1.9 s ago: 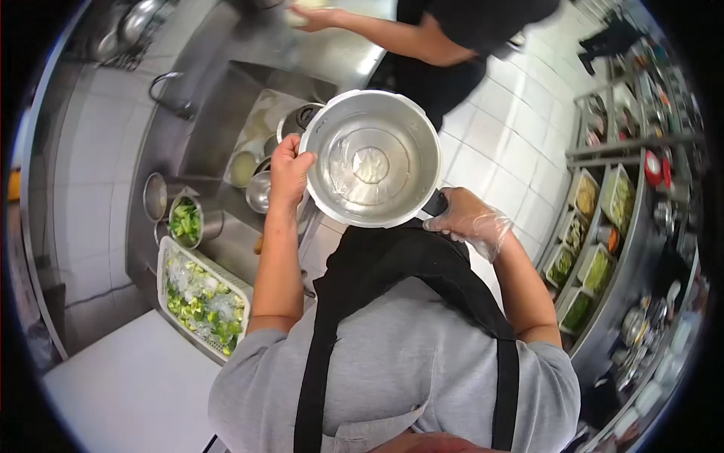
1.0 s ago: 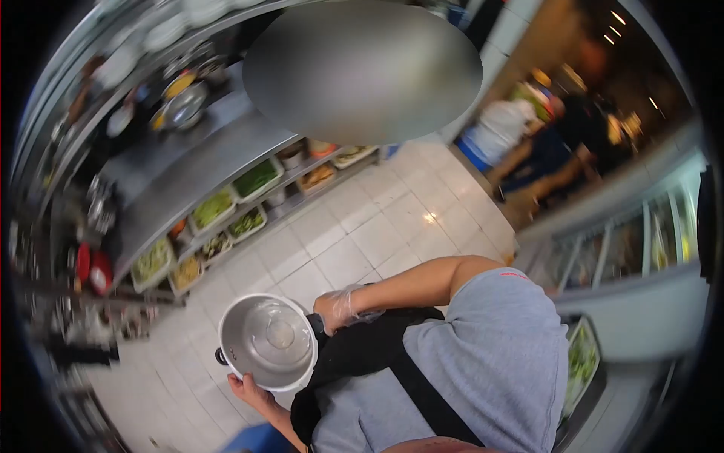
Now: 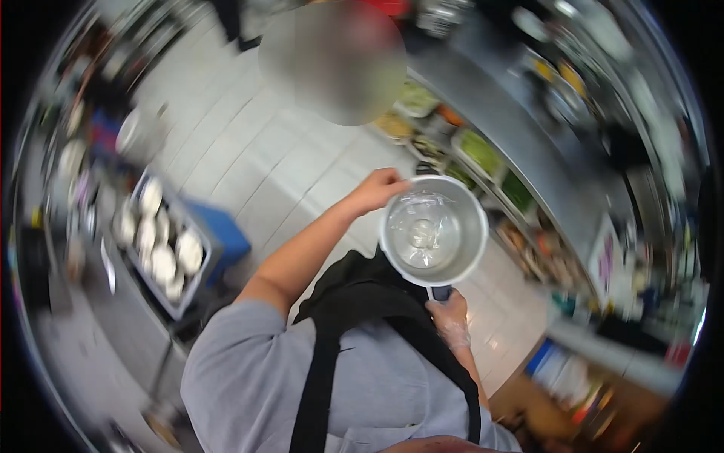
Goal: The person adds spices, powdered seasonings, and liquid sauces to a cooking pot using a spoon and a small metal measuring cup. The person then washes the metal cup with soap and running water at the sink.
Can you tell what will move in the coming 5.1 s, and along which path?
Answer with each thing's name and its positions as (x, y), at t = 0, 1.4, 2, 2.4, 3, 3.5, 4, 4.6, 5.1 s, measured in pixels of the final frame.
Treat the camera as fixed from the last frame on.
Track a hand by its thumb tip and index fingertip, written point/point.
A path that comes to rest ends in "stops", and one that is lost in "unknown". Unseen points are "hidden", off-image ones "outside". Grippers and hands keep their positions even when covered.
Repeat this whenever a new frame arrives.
aluminium pressure cooker pot with black handle: (433, 230) (101, 210) (109, 301) (102, 290) hidden hidden hidden hidden hidden
left hand: (410, 184)/(400, 189) (272, 246)/(282, 241) (226, 178)/(231, 173) (223, 76)/(219, 69) (227, 43)/(226, 47) (183, 48)/(182, 53) (190, 58)/(190, 66) (208, 60)/(207, 63) (227, 9)/(219, 18)
right hand: (430, 302)/(435, 294) (113, 164)/(115, 161) (109, 266)/(110, 264) (106, 271)/(108, 267) (209, 78)/(219, 80) (230, 26)/(241, 28) (200, 35)/(207, 34) (220, 50)/(223, 49) (236, 28)/(239, 31)

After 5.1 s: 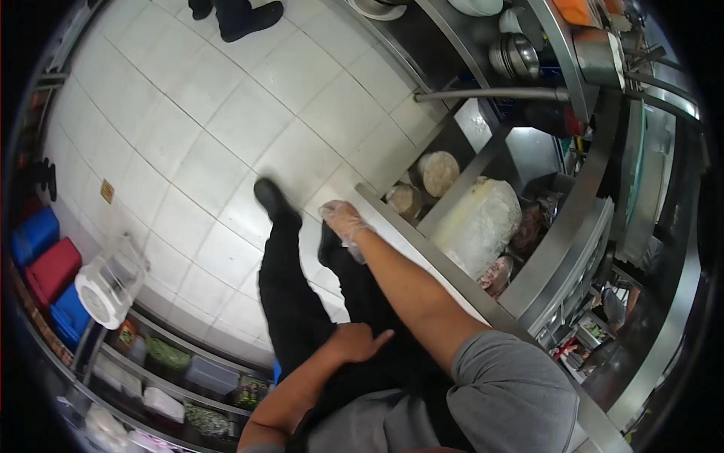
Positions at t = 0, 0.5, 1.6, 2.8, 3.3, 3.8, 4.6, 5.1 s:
left hand: (393, 332)/(360, 343) (348, 45)/(341, 35) (427, 2)/outside (422, 1)/outside unknown
right hand: (320, 209)/(323, 209) (371, 83)/(373, 83) (391, 83)/(390, 85) (396, 44)/(393, 44) unknown

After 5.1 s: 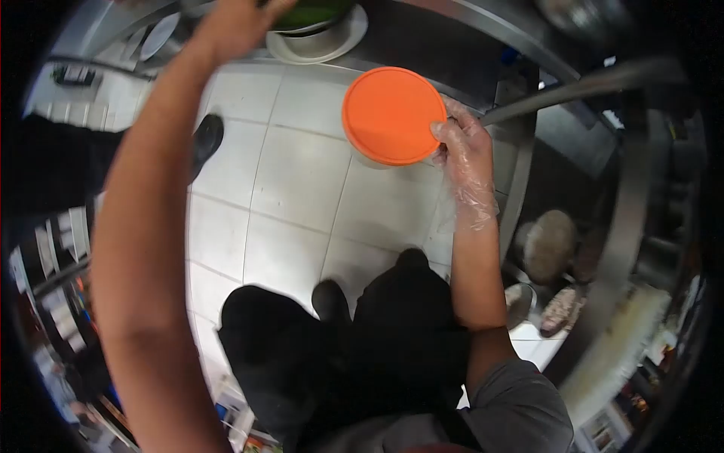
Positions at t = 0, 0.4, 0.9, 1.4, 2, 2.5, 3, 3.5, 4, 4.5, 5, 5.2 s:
translucent plastic spice container: (391, 130) (171, 450) hidden hidden hidden hidden outside outside outside outside outside outside
round orange lid: (395, 116) hidden hidden hidden hidden hidden hidden outside outside outside outside outside

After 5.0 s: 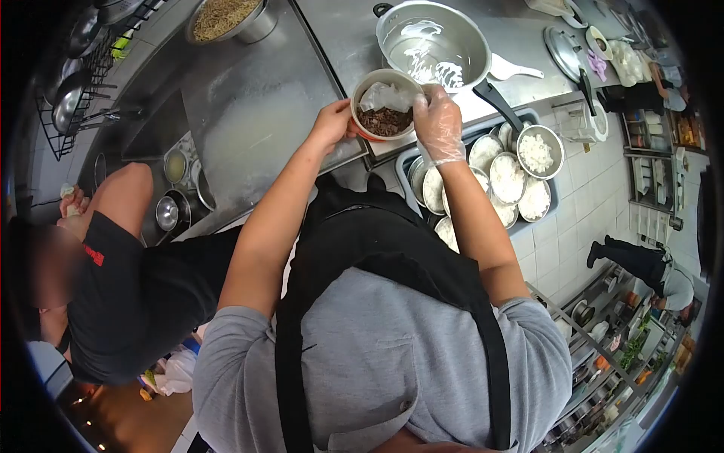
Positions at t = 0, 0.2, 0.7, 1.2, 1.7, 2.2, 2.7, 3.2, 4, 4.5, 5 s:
small clear plastic bag: (386, 96) (382, 87) (382, 89) (391, 83) (374, 71) (360, 89) (364, 80) (371, 79) (398, 79) (370, 66) (389, 71)
handful of white seasoning lumps: hidden hidden hidden hidden (369, 102) (365, 101) (361, 100) (357, 99) (377, 93) (389, 90) (393, 93)
left hand: (354, 105)/(361, 107) (344, 82)/(340, 73) (366, 97)/(371, 90) (379, 78)/(382, 66) (341, 87)/(366, 86) (332, 89)/(344, 86) (331, 89)/(342, 80) (334, 84)/(343, 74) (372, 60)/(374, 59) (328, 58)/(341, 63) (347, 59)/(357, 68)
right hand: (419, 98)/(425, 94) (415, 92)/(425, 86) (430, 95)/(441, 84) (400, 93)/(401, 84) (401, 73)/(395, 65) (399, 109)/(395, 103) (400, 105)/(411, 96) (439, 77)/(418, 84) (410, 75)/(390, 71) (410, 78)/(393, 73) (404, 74)/(385, 71)

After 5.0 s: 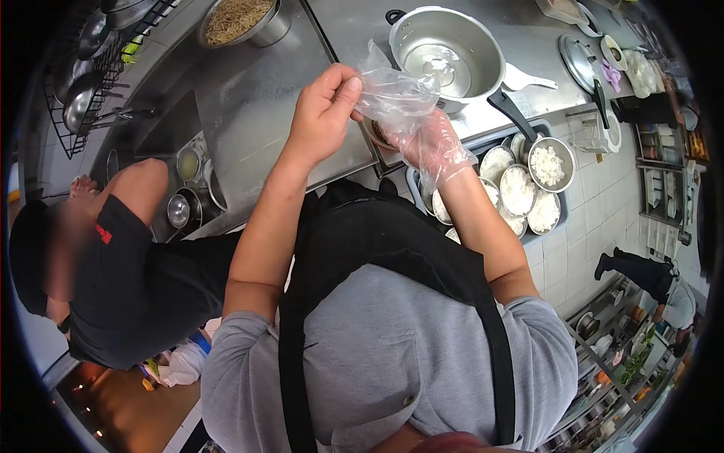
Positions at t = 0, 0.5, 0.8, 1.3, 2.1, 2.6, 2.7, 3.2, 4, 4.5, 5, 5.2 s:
small clear plastic bag: (395, 92) (355, 75) (353, 98) (331, 107) (296, 146) (293, 159) (295, 159) (298, 156) (317, 146) (316, 148) (339, 132) (382, 110)
handful of white seasoning lumps: (400, 110) (405, 113) (447, 56) hidden hidden hidden hidden hidden hidden hidden hidden hidden
pinch of star anise: hidden hidden hidden hidden hidden (377, 124) (375, 124) (437, 66) stops
left hand: (353, 79)/(363, 87) (308, 81)/(322, 79) (307, 101)/(320, 97) (292, 115)/(303, 114) (282, 126)/(293, 129) (277, 139)/(287, 142) (279, 138)/(289, 141) (285, 133)/(296, 136) (306, 120)/(314, 125) (304, 124)/(314, 128) (326, 109)/(340, 112) (365, 95)/(389, 102)
right hand: (411, 91)/(393, 88) (418, 91)/(404, 91) (440, 45)/(434, 47) (449, 58)/(447, 49) (389, 130)/(387, 126) (376, 129)/(370, 121) (375, 131)/(370, 125) (428, 56)/(426, 51) (474, 21)/(474, 19) (470, 28)/(469, 24) (395, 112)/(390, 79) (375, 129)/(375, 104)

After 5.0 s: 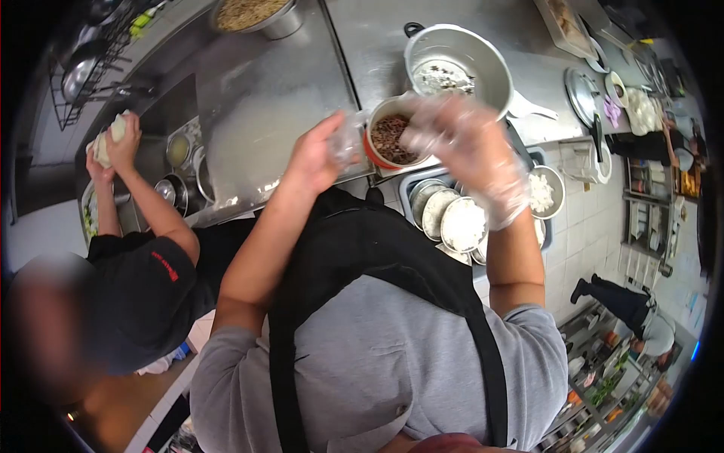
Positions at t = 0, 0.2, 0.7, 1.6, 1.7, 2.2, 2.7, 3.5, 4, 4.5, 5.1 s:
translucent plastic spice container: (398, 133) (398, 133) (398, 133) (403, 131) (398, 128) (369, 137) (384, 145) (393, 144) (393, 155) (400, 153) (383, 150)
round orange lid: (377, 156) (377, 156) (383, 160) (397, 167) (401, 165) (432, 167) (434, 159) (414, 144) (388, 126) stops
small clear plastic bag: (348, 138) (398, 123) (399, 173) (374, 164) (374, 157) (343, 167) (354, 168) hidden hidden hidden hidden
left hand: (339, 113)/(352, 118) (382, 105)/(404, 115) (381, 176)/(386, 166) (379, 164)/(381, 142) (383, 167)/(380, 150) (354, 169)/(349, 159) (363, 173)/(363, 161) (365, 183)/(365, 171) (364, 187)/(367, 175) (367, 188)/(370, 176) (353, 178)/(353, 167)
right hand: (418, 130)/(417, 96) (390, 142)/(394, 117) (390, 176)/(391, 159) (430, 156)/(433, 155) (425, 153)/(430, 153) (454, 167)/(458, 163) (454, 160)/(457, 148) (385, 160)/(387, 156) (386, 161)/(389, 158) (380, 163)/(386, 159) (428, 140)/(427, 136)

